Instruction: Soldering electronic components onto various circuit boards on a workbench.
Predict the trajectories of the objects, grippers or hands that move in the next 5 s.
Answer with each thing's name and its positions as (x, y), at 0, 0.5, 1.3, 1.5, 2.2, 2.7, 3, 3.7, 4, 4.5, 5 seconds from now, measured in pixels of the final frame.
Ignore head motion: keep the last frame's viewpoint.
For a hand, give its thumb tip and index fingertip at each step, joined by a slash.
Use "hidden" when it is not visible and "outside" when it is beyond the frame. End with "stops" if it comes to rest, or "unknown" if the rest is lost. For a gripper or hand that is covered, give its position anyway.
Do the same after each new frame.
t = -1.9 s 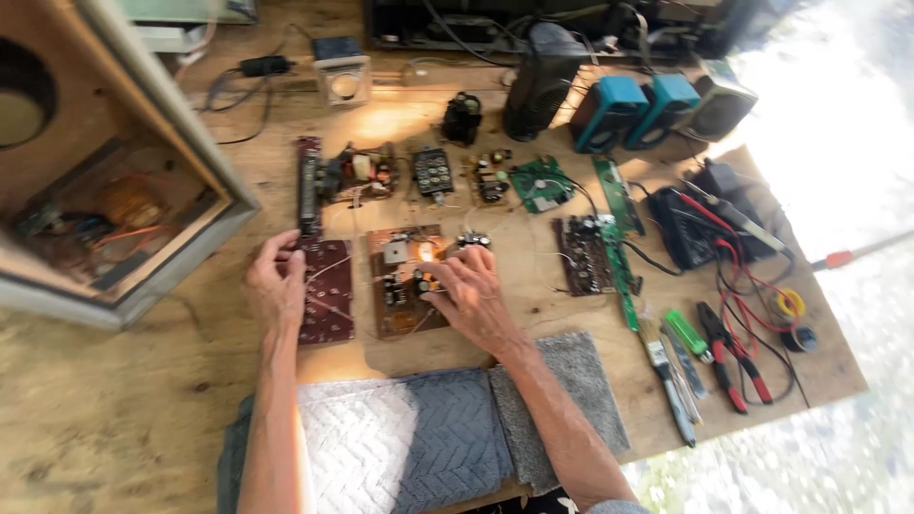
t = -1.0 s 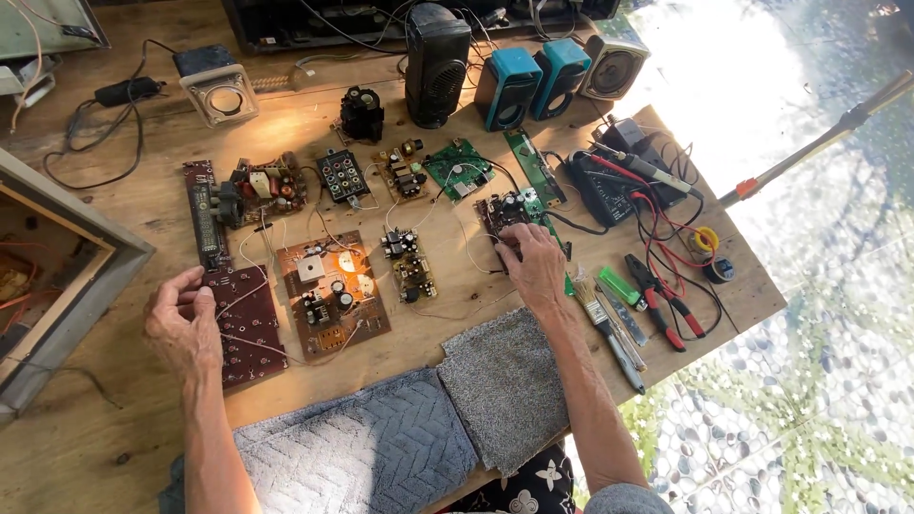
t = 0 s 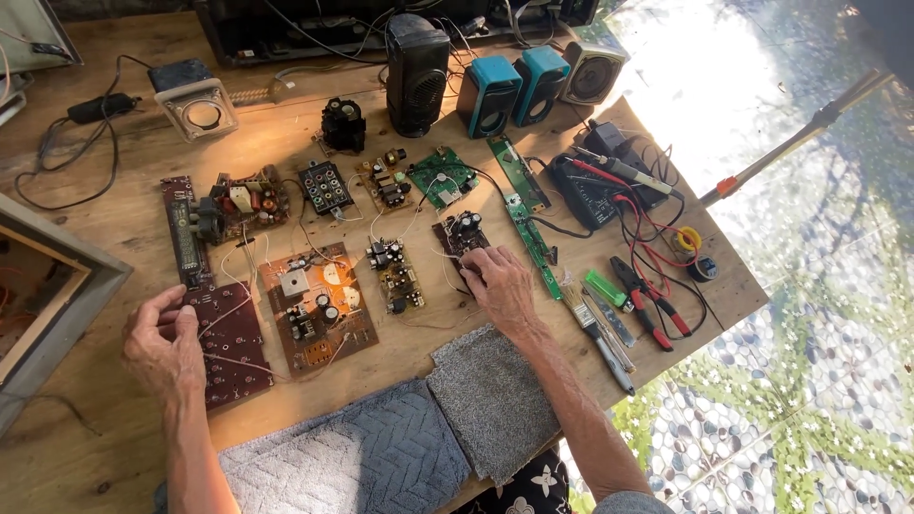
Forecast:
right hand: (465, 269)/(467, 263) (529, 250)/(545, 231) (528, 245)/(537, 226) (526, 246)/(534, 229) (455, 172)/(457, 161) (394, 205)/(382, 162) (389, 209)/(374, 172) (374, 202)/(374, 190) (365, 208)/(363, 200) (310, 259)/(287, 254) (312, 262)/(289, 255)

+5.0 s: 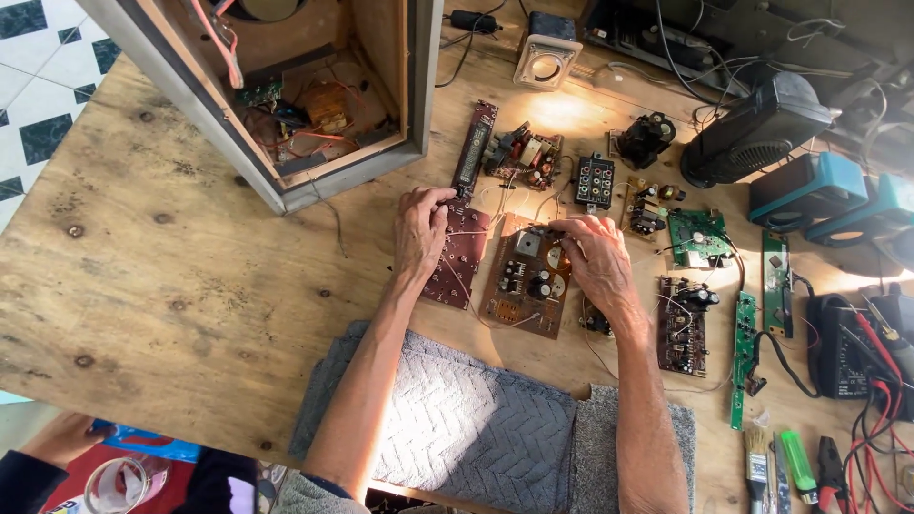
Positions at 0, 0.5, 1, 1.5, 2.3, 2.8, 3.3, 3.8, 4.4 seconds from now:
right hand: (566, 241)/(553, 224) (565, 242)/(552, 224) (567, 241)/(553, 226) (567, 241)/(551, 225) (569, 237)/(554, 221) (568, 236)/(564, 223) (572, 237)/(573, 231) (571, 245)/(578, 239) (564, 247)/(573, 239)

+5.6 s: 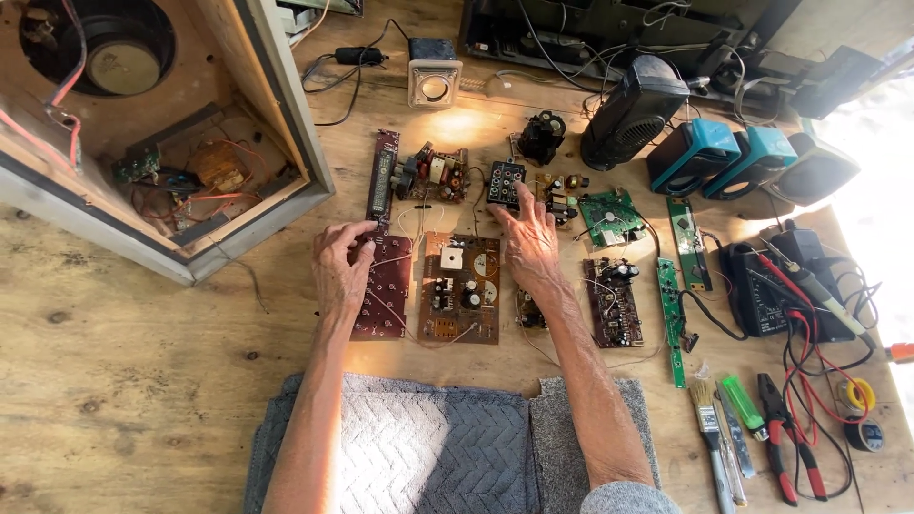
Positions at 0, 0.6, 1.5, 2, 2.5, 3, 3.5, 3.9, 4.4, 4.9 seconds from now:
white and grey soldering iron: (824, 297) (824, 297) (824, 297) (824, 297) (824, 297) (824, 297) (824, 297) (823, 296) (807, 288) outside
right hand: (515, 228)/(489, 212) (524, 227)/(501, 207) (637, 183)/(643, 183) (690, 190)/(696, 190) (760, 195)/(759, 194) (795, 204)/(794, 201) (746, 212)/(742, 209) (838, 306)/(838, 288) (822, 301)/(828, 282) outside

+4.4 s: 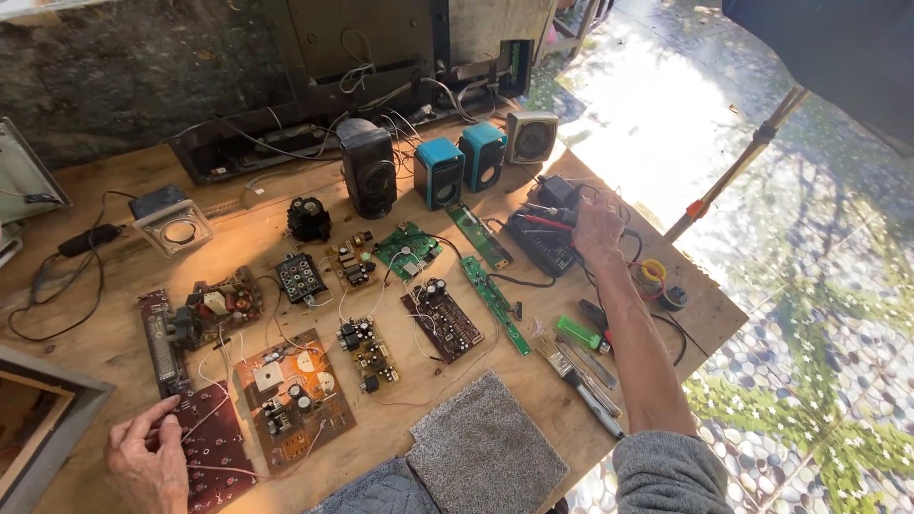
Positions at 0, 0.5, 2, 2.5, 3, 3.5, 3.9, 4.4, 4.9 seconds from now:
white and grey soldering iron: (578, 218) (623, 168) (507, 193) (501, 195) (519, 196) (505, 222) (522, 216) (587, 213) (555, 231)
red multimeter probe: (547, 221) (547, 221) (547, 221) (547, 221) (547, 221) (547, 221) (509, 225) (567, 222) (529, 236)
right hand: (586, 224)/(581, 209) (626, 166)/(625, 176) (494, 192)/(493, 187) (487, 213)/(492, 204) (506, 210)/(507, 202) (505, 242)/(518, 236) (518, 236)/(536, 232) (578, 231)/(594, 234) (546, 244)/(557, 237)

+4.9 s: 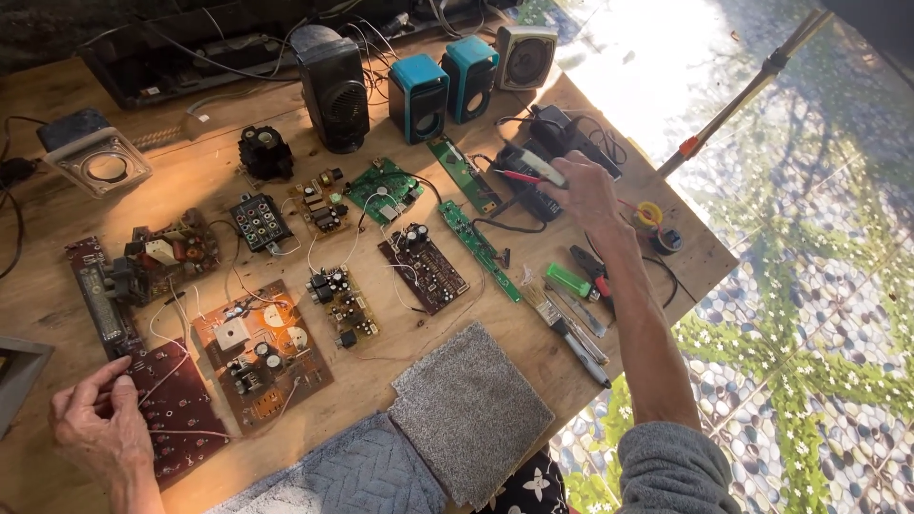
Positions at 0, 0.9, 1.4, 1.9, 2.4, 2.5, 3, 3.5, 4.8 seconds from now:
white and grey soldering iron: (548, 171) (600, 144) (614, 139) (581, 154) (577, 161) (574, 163) (541, 132) (463, 151) (453, 152)
red multimeter probe: (521, 177) (582, 143) (590, 129) (570, 154) (556, 168) (555, 170) (567, 176) stops
right hand: (539, 187)/(551, 178) (590, 164)/(602, 162) (598, 143)/(610, 147) (568, 177)/(591, 175) (570, 180)/(578, 170) (564, 184)/(580, 178) (558, 93)/(523, 116) (447, 132)/(442, 151) (440, 134)/(436, 151)

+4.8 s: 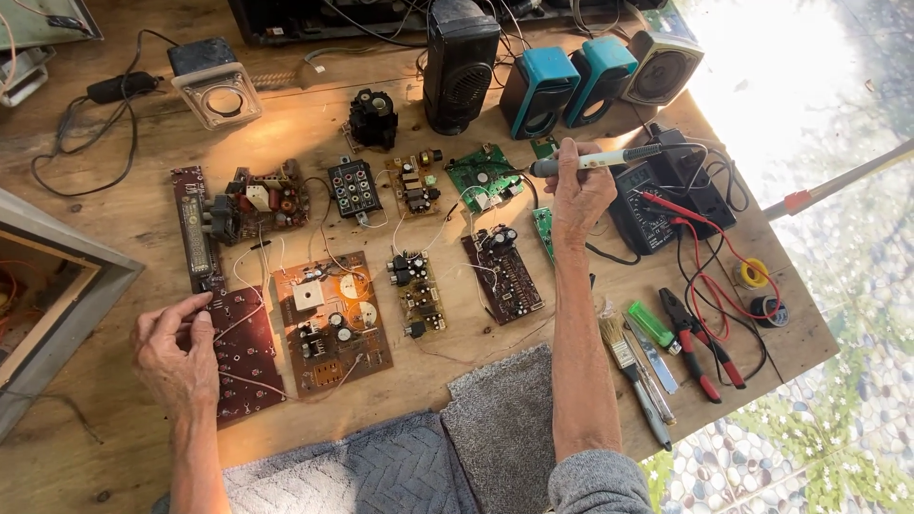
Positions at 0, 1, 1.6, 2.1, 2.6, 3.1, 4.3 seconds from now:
white and grey soldering iron: (578, 163) (576, 174) (563, 164) (513, 174) (512, 175) (508, 180) (452, 179)
right hand: (570, 141)/(558, 158) (591, 129)/(583, 160) (577, 137)/(569, 155) (519, 144)/(514, 161) (519, 144)/(515, 162) (510, 148)/(505, 166) (471, 155)/(454, 166)

